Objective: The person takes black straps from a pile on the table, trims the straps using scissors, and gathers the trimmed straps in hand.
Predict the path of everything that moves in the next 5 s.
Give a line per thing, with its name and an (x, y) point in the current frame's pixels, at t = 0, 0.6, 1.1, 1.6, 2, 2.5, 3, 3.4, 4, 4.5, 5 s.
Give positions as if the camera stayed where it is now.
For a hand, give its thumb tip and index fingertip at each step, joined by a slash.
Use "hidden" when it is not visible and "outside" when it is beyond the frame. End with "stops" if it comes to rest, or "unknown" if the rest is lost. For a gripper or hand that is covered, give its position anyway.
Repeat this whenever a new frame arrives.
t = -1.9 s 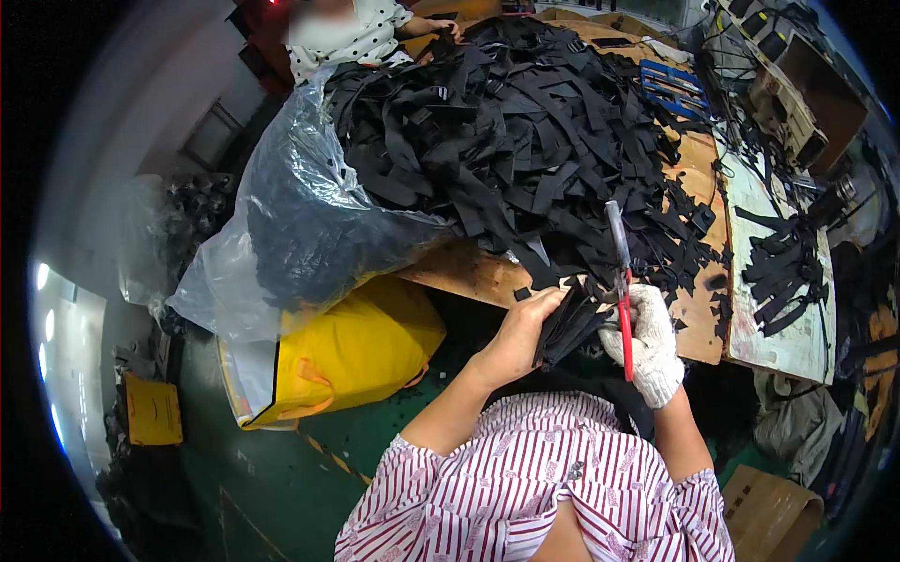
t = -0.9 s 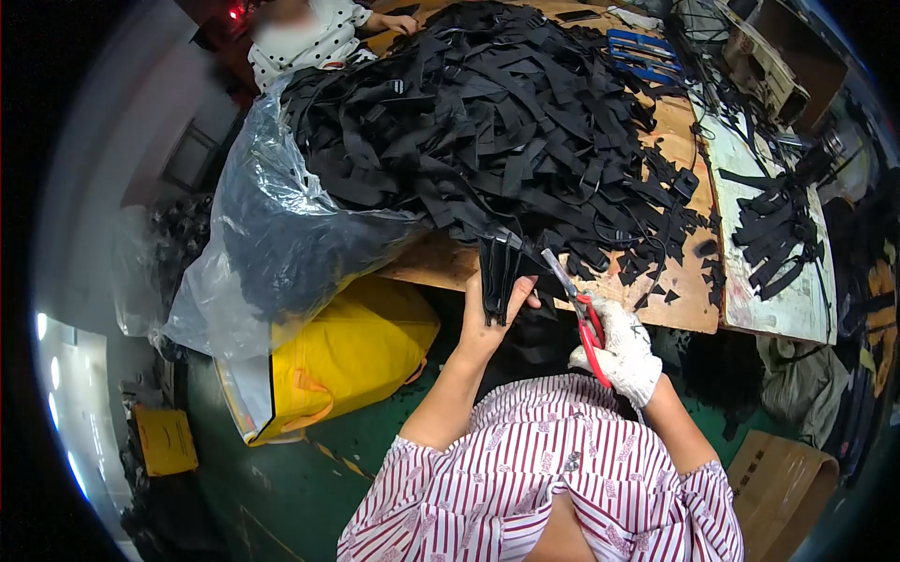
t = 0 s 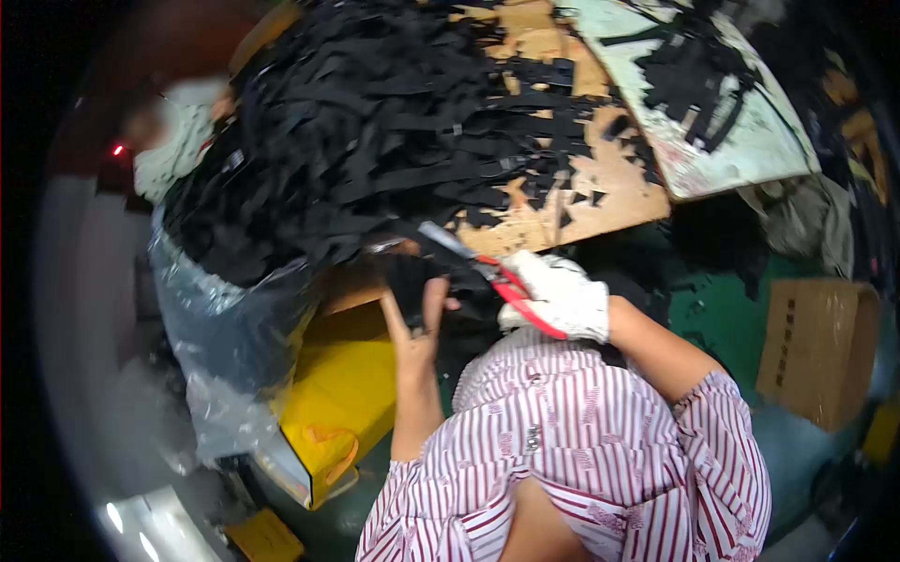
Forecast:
red-handled scissors: (485, 270) (496, 270) (502, 256) (498, 232) (439, 151) (314, 88) (431, 85) (525, 127) (597, 118) (613, 141) (572, 194)
bundle of black straps: (411, 291) (412, 291) (412, 293) (400, 327) (333, 315) (357, 302) (363, 300) (374, 291) (425, 276) (458, 287) (432, 274)
left hand: (439, 277)/(425, 261) (448, 277)/(436, 260) (443, 280)/(437, 268) (414, 313)/(373, 293) (359, 309)/(348, 296) (382, 296)/(375, 291) (383, 289)/(380, 283) (398, 281)/(394, 276) (448, 278)/(443, 266) (450, 286)/(439, 258) (439, 283)/(419, 258)
right hand: (501, 320)/(509, 274) (513, 327)/(519, 283) (513, 299)/(515, 288) (504, 279)/(506, 271) (438, 213)/(451, 176) (323, 123)/(346, 81) (436, 133)/(446, 100) (520, 169)/(535, 137) (577, 163)/(599, 138) (593, 185)/(616, 155) (562, 232)/(574, 211)

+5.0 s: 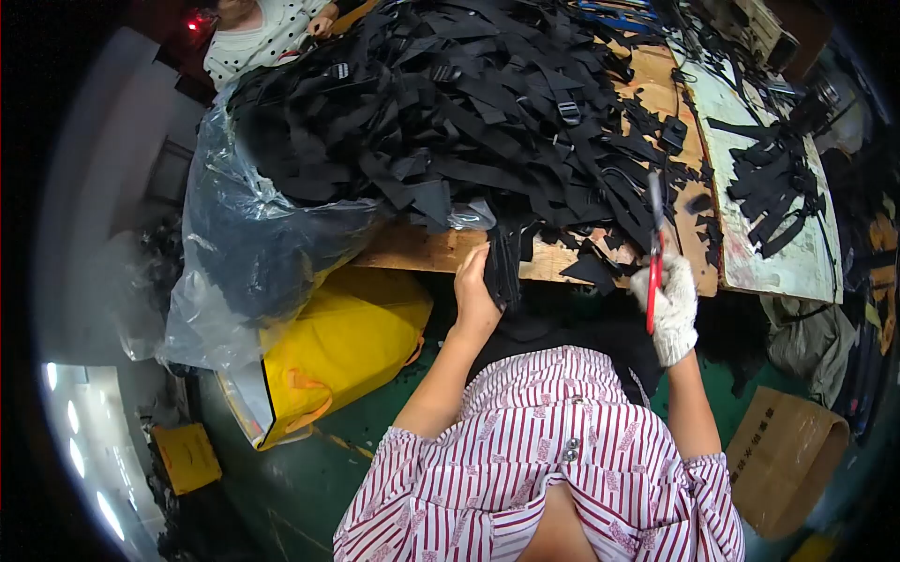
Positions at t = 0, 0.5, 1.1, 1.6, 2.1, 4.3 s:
red-handled scissors: (657, 249) (580, 301) (575, 298) (580, 296) (627, 264) (625, 271)
bundle of black straps: (503, 270) (473, 277) (509, 286) (525, 293) (463, 317) (517, 293)
left hand: (505, 280)/(498, 249) (502, 266)/(500, 258) (534, 276)/(526, 282) (537, 308)/(535, 281) (473, 283)/(473, 257) (550, 312)/(541, 291)
right hand: (636, 278)/(651, 264) (574, 349)/(592, 294) (566, 347)/(589, 289) (568, 343)/(589, 292) (601, 304)/(627, 281) (594, 312)/(608, 284)

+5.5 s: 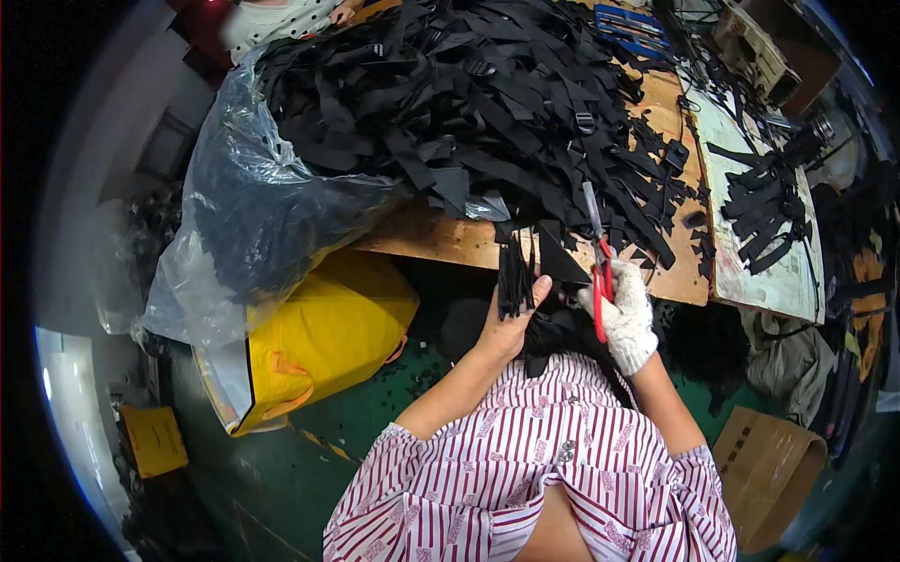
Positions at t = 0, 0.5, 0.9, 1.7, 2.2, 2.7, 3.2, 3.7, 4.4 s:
red-handled scissors: (600, 253) (595, 307) (585, 303) (642, 241) (604, 110) (602, 95) (571, 239) (601, 297) (599, 301)
bundle of black straps: (516, 277) (511, 277) (513, 274) (514, 281) (513, 288) (513, 275) (528, 264) (485, 256) (497, 265)
left hand: (548, 278)/(543, 270) (543, 280)/(537, 273) (539, 278)/(527, 287) (541, 290)/(534, 277) (544, 314)/(539, 297) (537, 296)/(535, 283) (540, 251)/(547, 250) (517, 256)/(499, 230) (534, 270)/(523, 252)
right hand: (581, 294)/(603, 266) (594, 353)/(608, 302) (578, 348)/(599, 309) (614, 276)/(633, 259) (596, 142)/(621, 126) (589, 129)/(613, 115) (568, 272)/(581, 238) (587, 346)/(608, 305) (585, 344)/(601, 307)

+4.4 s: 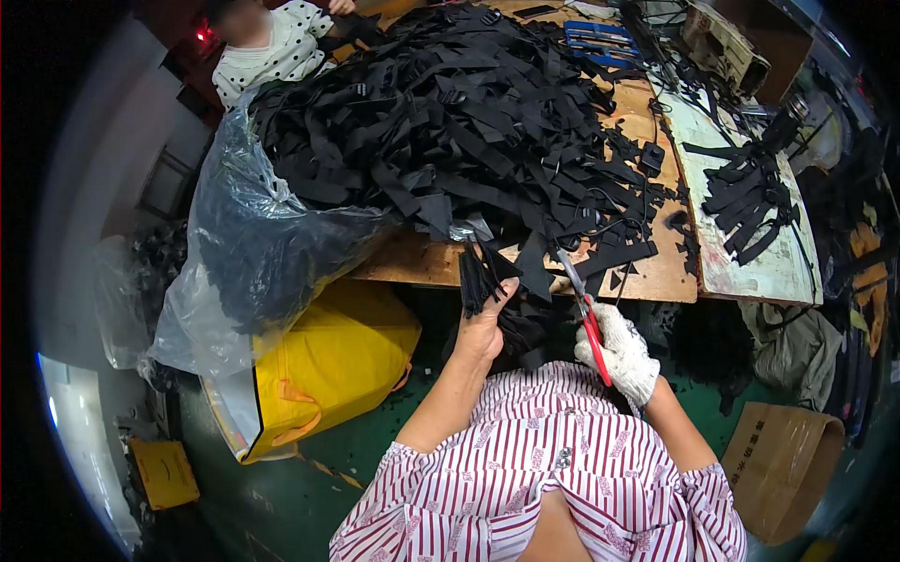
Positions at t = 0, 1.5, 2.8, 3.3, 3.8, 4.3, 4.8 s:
red-handled scissors: (585, 308) (571, 311) (760, 272) (753, 275) (781, 261) (775, 263) (769, 267)
bundle of black straps: (481, 281) (498, 299) (661, 79) (735, 150) (725, 180) (719, 188) (729, 182)
left hand: (516, 283)/(505, 267) (518, 317)/(504, 293) (712, 63)/(715, 70) (775, 124)/(773, 114) (769, 144)/(768, 122) (773, 172)/(776, 163) (776, 160)/(776, 157)
right hand: (575, 350)/(589, 314) (567, 353)/(585, 313) (752, 274)/(743, 267) (755, 283)/(740, 268) (779, 253)/(767, 261) (771, 254)/(762, 263) (756, 258)/(757, 262)

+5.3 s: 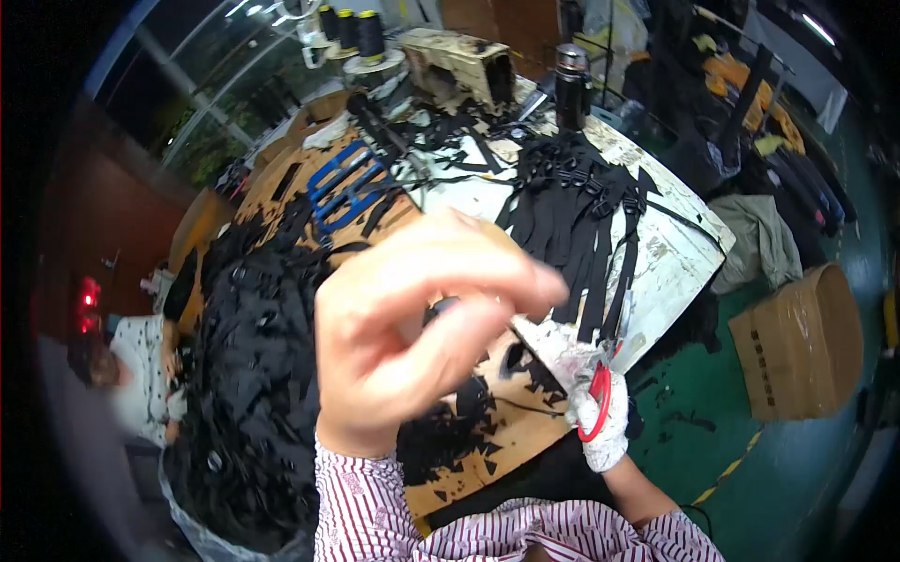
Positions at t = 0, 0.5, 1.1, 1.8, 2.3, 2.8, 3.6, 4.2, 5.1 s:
red-handled scissors: (603, 377) (588, 527) outside (576, 518) (595, 541) (586, 513) (575, 520) (517, 518) (517, 507)
right hand: (572, 399)/(591, 371) (552, 547)/(566, 522) outside (545, 547)/(558, 520) (561, 560)/(567, 547) (555, 540)/(564, 516) (558, 534)/(552, 533) (514, 533)/(509, 520) (514, 527)/(508, 515)

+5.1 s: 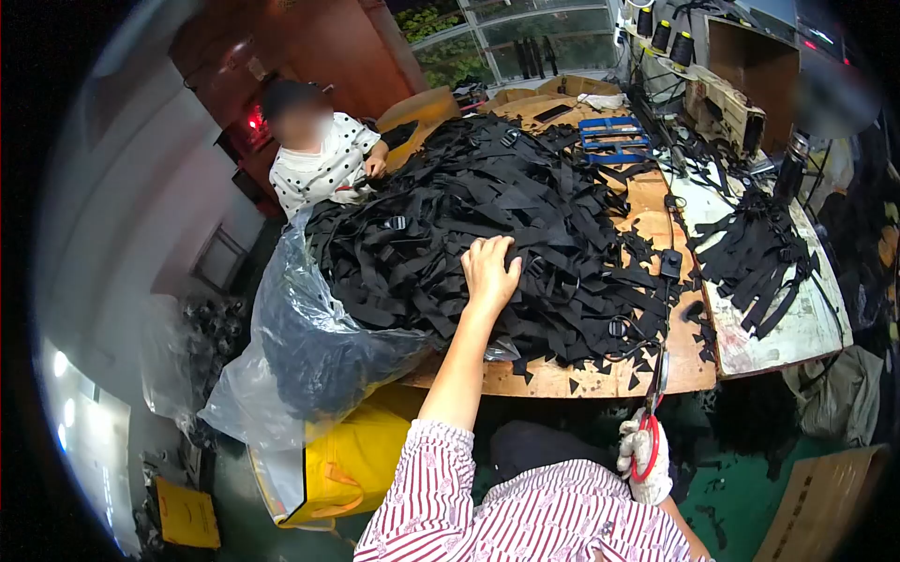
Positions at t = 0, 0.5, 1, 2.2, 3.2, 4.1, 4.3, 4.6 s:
red-handled scissors: (651, 413) (652, 416) (655, 411) (648, 421) (627, 416) (627, 420) (645, 408) (664, 412)
black strap with triangular end: hidden hidden hidden (594, 358) (615, 384) (618, 403) (617, 429) (586, 375)
left hand: (516, 261)/(507, 241) (511, 189)/(512, 189) (497, 189)/(500, 183) (589, 349)/(594, 352) (613, 377)/(613, 384) (615, 394)/(613, 400) (613, 422)/(611, 424) (584, 386)/(592, 378)
right hand: (635, 433)/(634, 422) (632, 439)/(630, 432) (633, 440)/(640, 428) (625, 457)/(641, 433) (610, 452)/(631, 425) (609, 454)/(625, 440) (633, 431)/(632, 430) (659, 420)/(648, 429)

